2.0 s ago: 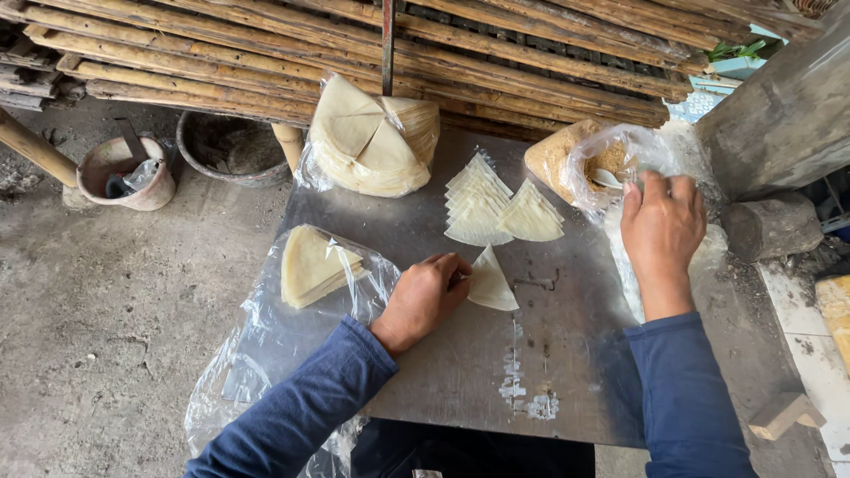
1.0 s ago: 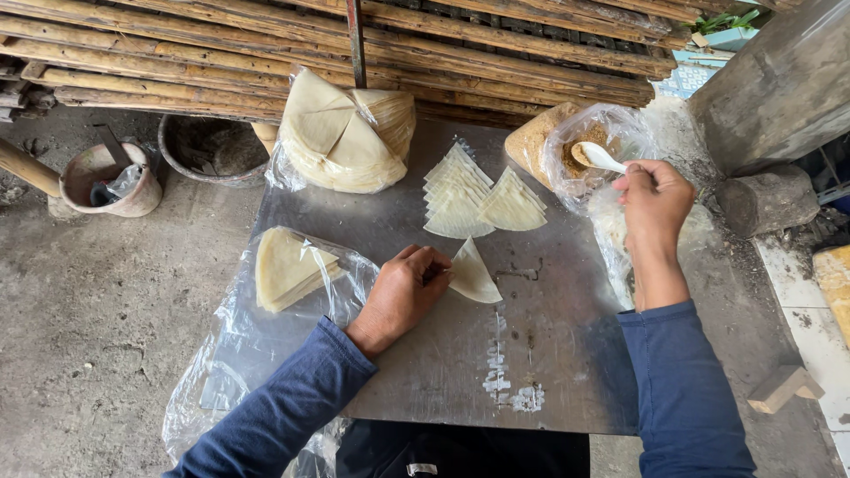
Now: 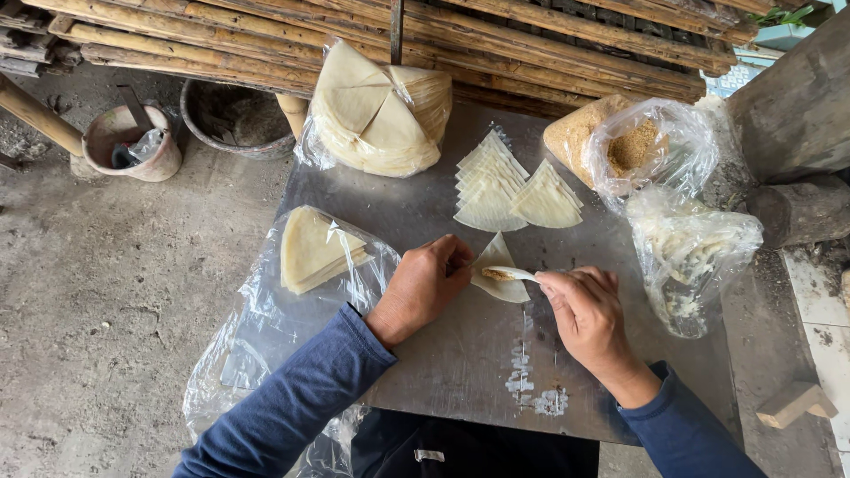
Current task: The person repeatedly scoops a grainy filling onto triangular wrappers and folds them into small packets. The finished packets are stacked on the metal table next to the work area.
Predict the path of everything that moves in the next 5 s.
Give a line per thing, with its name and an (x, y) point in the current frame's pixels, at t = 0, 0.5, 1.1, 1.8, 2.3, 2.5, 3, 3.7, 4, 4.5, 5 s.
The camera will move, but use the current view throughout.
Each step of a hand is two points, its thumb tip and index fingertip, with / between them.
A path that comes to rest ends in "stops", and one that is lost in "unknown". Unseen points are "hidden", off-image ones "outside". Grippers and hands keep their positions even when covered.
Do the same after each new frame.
white plastic spoon: (510, 274) (504, 279) (540, 249) (633, 159) stops
triangular pastry wrapper: (498, 274) (496, 272) (496, 271) (500, 271) (495, 267) (495, 267) (492, 265) (493, 259) stops
left hand: (466, 272)/(464, 257) (462, 273)/(464, 259) (468, 266)/(469, 252) (478, 280)/(483, 261) (478, 283)/(478, 270) (479, 285)/(479, 273) (481, 286)/(479, 274) (478, 288)/(484, 272) (479, 285)/(482, 269) (485, 258)/(479, 247) (482, 268)/(475, 256)
right hand: (546, 287)/(543, 274) (537, 297)/(530, 283) (579, 270)/(578, 263) (533, 313)/(533, 293) (521, 299)/(515, 288) (524, 291)/(511, 276) (500, 292)/(501, 278) (501, 288)/(498, 275) (502, 276)/(499, 268) (499, 275)/(492, 266) (494, 270)/(498, 255)

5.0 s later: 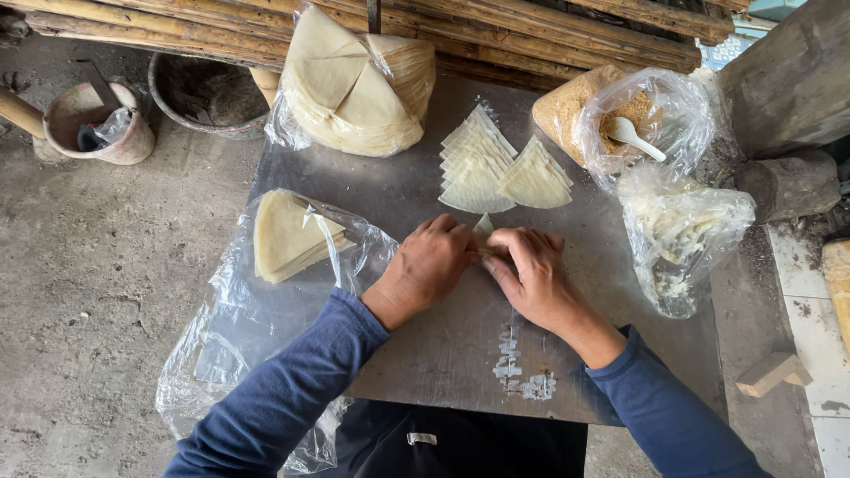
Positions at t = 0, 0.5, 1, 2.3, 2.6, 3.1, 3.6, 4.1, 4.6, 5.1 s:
triangular pastry wrapper: (483, 243) (479, 241) (479, 237) (482, 251) (479, 243) (483, 234) (562, 428) hidden hidden hidden
left hand: (475, 257)/(468, 244) (473, 249)/(462, 237) (473, 247)/(466, 237) (474, 253)/(471, 240) (464, 246)/(475, 225) (471, 239)/(472, 224) (455, 206)/(456, 194) (448, 194)/(450, 184) (456, 205)/(455, 197) (462, 209)/(461, 201)
right hand: (488, 259)/(492, 243) (482, 259)/(485, 240) (483, 251)/(487, 236) (489, 264)/(492, 253) (481, 271)/(487, 231) (488, 245)/(488, 224) (576, 432)/(557, 412) (478, 388)/(481, 376) (541, 236)/(542, 215) (546, 187)/(551, 187)

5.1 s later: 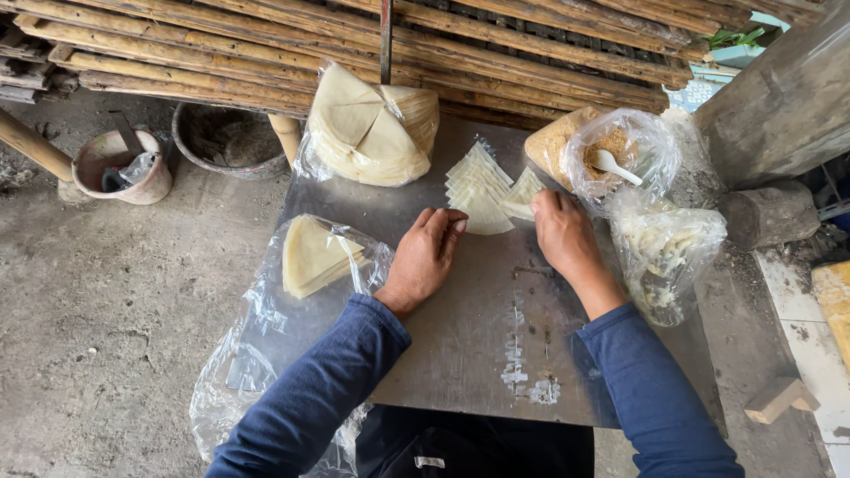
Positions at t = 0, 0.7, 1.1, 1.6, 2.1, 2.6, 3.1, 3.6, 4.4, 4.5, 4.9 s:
white plastic spoon: (614, 167) (614, 167) (614, 167) (614, 167) (614, 167) (614, 167) (607, 166) (610, 161) (618, 174) (588, 198) (514, 264)
triangular pastry wrapper: (526, 199) (531, 203) (527, 195) (554, 198) (566, 201) (486, 256) (490, 268) stops
left hand: (461, 226)/(460, 219) (465, 235)/(462, 227) (464, 239)/(462, 232) (465, 239)/(464, 229) (468, 240)/(465, 229) (470, 256)/(459, 239) (468, 272)/(464, 253) (468, 267)/(464, 253) (465, 265)/(459, 250) stops
right hand: (535, 206)/(540, 206) (546, 207)/(559, 214) (524, 209)/(535, 209) (568, 194)/(574, 181) (577, 191)/(581, 179) (479, 289)/(470, 275) (615, 180)/(625, 170) (628, 175)/(629, 173) (658, 196)/(652, 193) (628, 216)/(622, 211) (556, 267)/(551, 263)

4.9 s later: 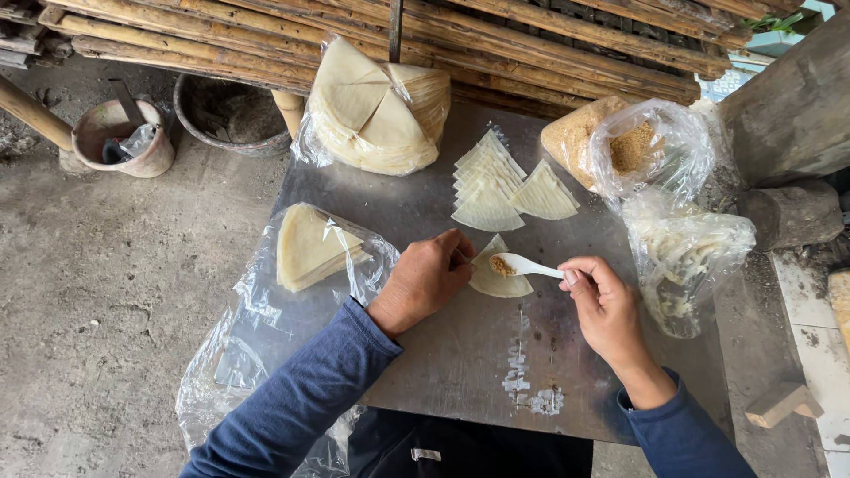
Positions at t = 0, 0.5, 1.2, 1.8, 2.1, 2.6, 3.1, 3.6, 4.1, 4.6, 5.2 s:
white plastic spoon: (525, 267) (515, 271) (516, 267) (617, 159) stops
left hand: (469, 269)/(465, 256) (466, 269)/(463, 254) (463, 267)/(462, 256) (472, 266)/(471, 253) (474, 265)/(476, 254) (479, 273)/(478, 262) (480, 273)/(481, 264) (479, 272)/(480, 263) (481, 275)/(480, 263) (480, 281)/(484, 267) (480, 283)/(484, 268)
right hand: (569, 273)/(564, 268) (555, 291)/(549, 282) (552, 290)/(554, 282) (614, 203)/(628, 174) (531, 299)/(525, 284) (527, 297)/(528, 281) (525, 295)/(536, 283) (524, 286)/(532, 283) (507, 283)/(507, 269) (496, 286)/(494, 274) (496, 298)/(496, 273)

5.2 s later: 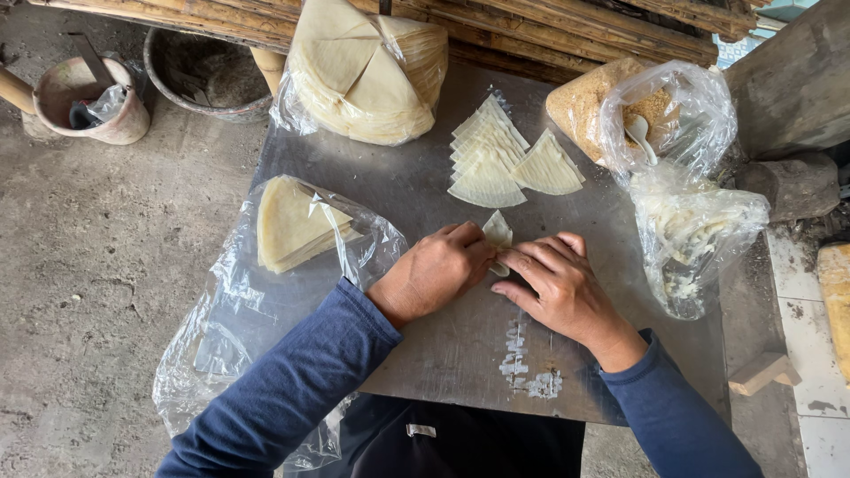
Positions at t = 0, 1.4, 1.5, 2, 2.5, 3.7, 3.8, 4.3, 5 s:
triangular pastry wrapper: (498, 246) (499, 237) (500, 237) (502, 234) (498, 234) (500, 232) (502, 226) (501, 224) (494, 232)
left hand: (484, 268)/(488, 253) (490, 239)/(484, 222) (492, 236)/(486, 227) (487, 244)/(488, 235) (483, 233)/(485, 227) (491, 229)/(487, 222) (492, 228)/(488, 220) (489, 227)/(490, 217) (479, 239)/(483, 229)
right hand: (500, 284)/(501, 258) (512, 247)/(511, 239) (513, 249)/(505, 240) (506, 251)/(509, 241) (499, 250)/(496, 241) (503, 244)/(509, 228) (505, 240)/(508, 232) (509, 236)/(507, 226) (500, 260)/(500, 227)

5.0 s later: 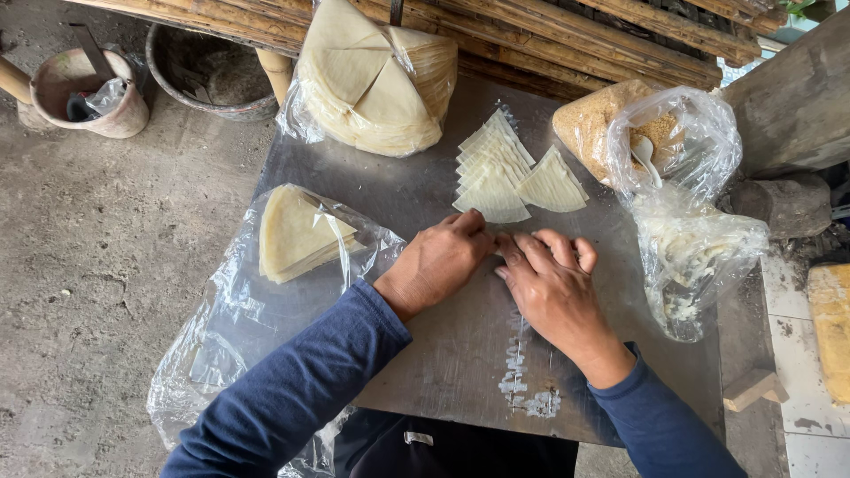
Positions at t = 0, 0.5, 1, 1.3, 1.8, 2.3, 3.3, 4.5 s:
triangular pastry wrapper: (495, 244) (487, 261) (501, 236) (505, 236) (529, 332) hidden hidden hidden
left hand: (480, 251)/(484, 241) (480, 230)/(486, 206) (483, 238)/(488, 216) (491, 238)/(485, 225) (481, 213)/(482, 203) (462, 193)/(464, 187) (483, 237)/(483, 223) (485, 240)/(484, 222)
right hand: (501, 273)/(501, 240) (482, 305)/(497, 259) (501, 261)/(507, 224) (504, 247)/(510, 228) (541, 354)/(536, 325) (469, 399)/(472, 390) (540, 204)/(542, 197) (539, 195)/(541, 188)

